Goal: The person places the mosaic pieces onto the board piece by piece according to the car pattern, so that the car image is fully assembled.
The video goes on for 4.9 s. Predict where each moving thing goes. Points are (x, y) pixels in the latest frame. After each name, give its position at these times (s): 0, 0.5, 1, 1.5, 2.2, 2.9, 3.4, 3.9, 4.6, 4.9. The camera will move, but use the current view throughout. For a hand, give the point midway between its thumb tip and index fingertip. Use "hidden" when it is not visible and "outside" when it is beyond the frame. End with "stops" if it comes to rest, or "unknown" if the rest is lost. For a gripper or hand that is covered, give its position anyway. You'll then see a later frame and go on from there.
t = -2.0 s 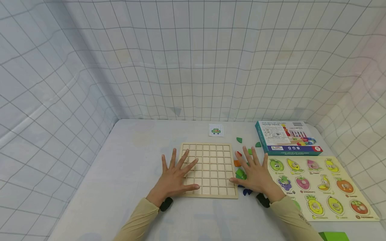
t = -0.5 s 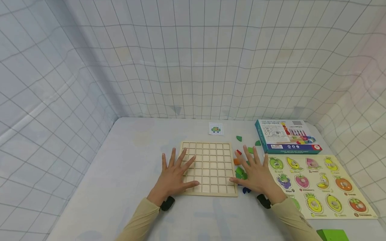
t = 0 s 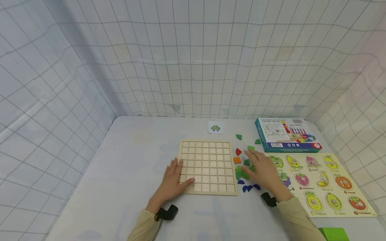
dark green quarter-circle tile: (247, 162) (247, 162) (247, 162) (247, 162) (245, 162) (223, 158) (205, 157) (200, 156) stops
right hand: (236, 159) (241, 162) (242, 162) (241, 162) (240, 163) (217, 159) (201, 157) (193, 155) stops

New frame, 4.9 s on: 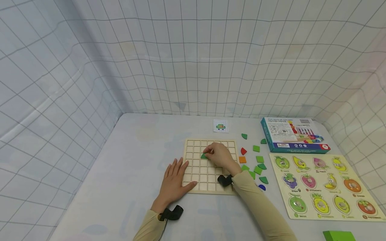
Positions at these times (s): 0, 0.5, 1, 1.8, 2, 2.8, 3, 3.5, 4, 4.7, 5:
light green square tile: (260, 159) (260, 159) (260, 159) (260, 159) (260, 159) (260, 159) (260, 158) (259, 157) (257, 157) (241, 155) (228, 154)
right hand: (198, 155) (198, 156) (200, 159) (240, 151) (246, 151) (254, 161) (254, 161) (252, 159) (250, 158) (234, 155) (222, 154)

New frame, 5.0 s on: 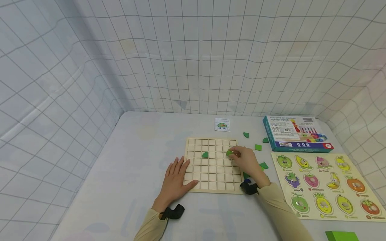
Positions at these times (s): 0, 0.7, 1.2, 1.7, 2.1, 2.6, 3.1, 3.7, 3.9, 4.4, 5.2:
light green square tile: (229, 153) (213, 156) stops
right hand: (223, 153) (208, 155) (208, 153) (208, 153) (209, 156) (223, 156) (250, 160) (257, 173) (257, 176) stops

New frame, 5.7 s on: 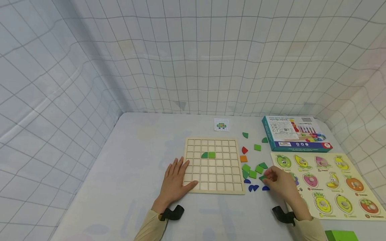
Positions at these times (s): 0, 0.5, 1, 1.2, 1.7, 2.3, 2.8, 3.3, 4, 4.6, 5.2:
dark green quarter-circle tile: (263, 177) (263, 167) (250, 162) (242, 160) (228, 154) (219, 155) stops
right hand: (257, 178) (254, 169) (243, 164) (236, 161) (222, 153) (213, 154) (212, 153) (212, 155) (214, 156) (221, 157) (247, 161)

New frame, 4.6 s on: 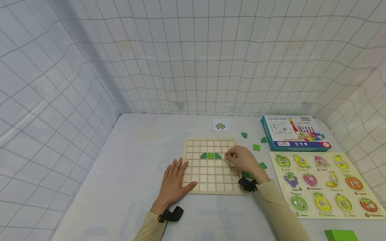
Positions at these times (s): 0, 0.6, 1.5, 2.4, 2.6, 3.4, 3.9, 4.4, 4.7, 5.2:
dark green quarter-circle tile: (263, 165) (262, 165) (261, 165) (259, 160) (259, 159) (255, 159) (230, 158) (210, 161) (200, 162) (195, 163)
right hand: (220, 157) (246, 161) (256, 165) (253, 161) (253, 162) (247, 160) (222, 160) (203, 162) (195, 162) (190, 162)

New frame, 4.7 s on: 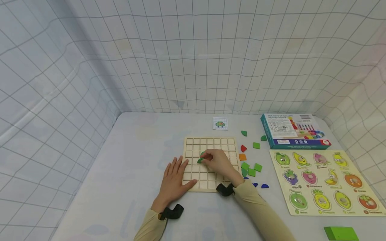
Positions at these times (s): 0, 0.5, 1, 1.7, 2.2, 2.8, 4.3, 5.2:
right hand: (195, 160) (190, 160) (191, 159) (191, 158) (194, 160) (219, 163) (255, 169) (254, 171)

